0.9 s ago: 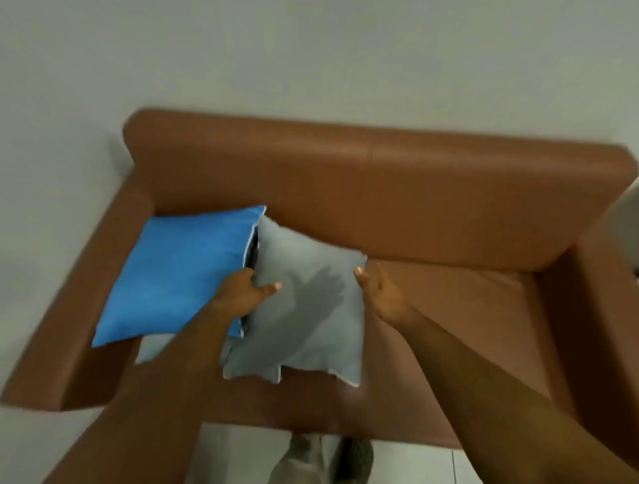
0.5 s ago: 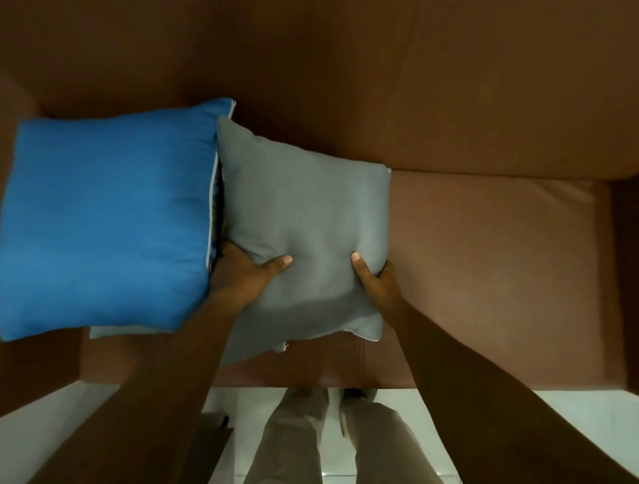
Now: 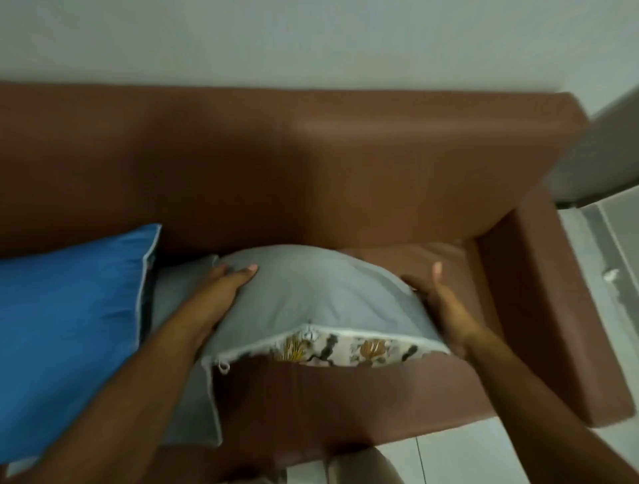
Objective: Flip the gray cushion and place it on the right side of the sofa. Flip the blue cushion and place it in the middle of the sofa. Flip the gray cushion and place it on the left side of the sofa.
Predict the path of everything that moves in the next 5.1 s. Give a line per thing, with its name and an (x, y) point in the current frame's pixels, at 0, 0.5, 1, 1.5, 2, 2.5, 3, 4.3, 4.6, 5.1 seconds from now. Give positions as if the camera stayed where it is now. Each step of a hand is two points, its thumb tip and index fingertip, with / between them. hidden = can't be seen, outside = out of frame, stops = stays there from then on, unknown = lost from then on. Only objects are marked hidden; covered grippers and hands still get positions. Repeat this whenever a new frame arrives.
gray cushion with cream floral side: (321, 307) (484, 227) (485, 228) (459, 233) stops
blue cushion with patterned side: (65, 334) (65, 334) (65, 334) (65, 334) (90, 338) (158, 301) (285, 229) (328, 242) stops
gray cushion with cream floral side: (182, 349) (182, 349) (182, 349) (182, 349) (182, 349) (182, 349) (182, 349) (134, 348) (40, 327) (48, 274)
left hand: (256, 260)/(248, 265) (458, 188)/(442, 195) (430, 186)/(416, 200) (113, 260)/(104, 277) outside outside (197, 174)/(203, 176) (45, 404)/(30, 393) outside outside
right hand: (434, 261)/(395, 280) (576, 173)/(565, 182) (560, 195)/(590, 195) (227, 303)/(254, 265) (49, 384)/(127, 325) (219, 265)/(224, 277) (384, 171)/(378, 175) (152, 386)/(210, 363) (126, 288)/(138, 295) (102, 215)/(138, 220)

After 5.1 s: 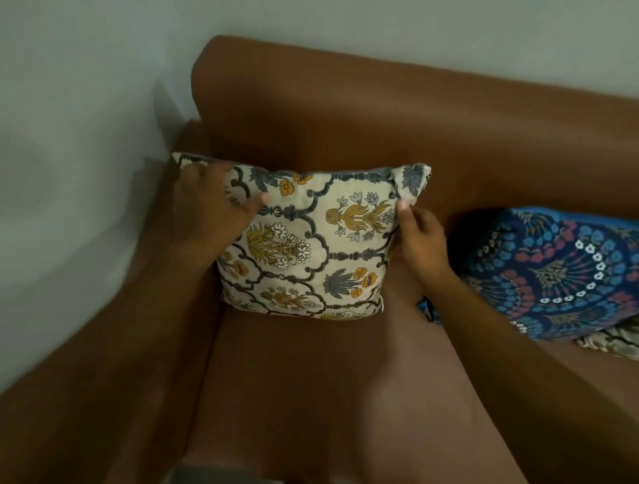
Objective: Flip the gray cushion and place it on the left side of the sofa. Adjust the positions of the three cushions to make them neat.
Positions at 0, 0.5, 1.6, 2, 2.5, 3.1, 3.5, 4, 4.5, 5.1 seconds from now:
gray cushion with cream floral side: (614, 340) (614, 340) (614, 340) (614, 340) (614, 340) (614, 340) outside outside outside outside
blue cushion with patterned side: (549, 274) (549, 274) (549, 274) (501, 260) (453, 231) (416, 251) (416, 251) (416, 251) (416, 251) (447, 230)
gray cushion with cream floral side: (303, 242) (303, 235) (273, 222) stops
left hand: (268, 194)/(230, 170) (288, 231)/(240, 192) (602, 325)/(550, 250) (576, 273)/(521, 227) (516, 245)/(440, 218) outside outside outside outside (508, 288)/(437, 244)
right hand: (398, 199)/(397, 209) (337, 246)/(358, 235) outside/(624, 339) outside/(605, 285) (637, 223)/(610, 244) outside outside outside outside (637, 238)/(628, 254)

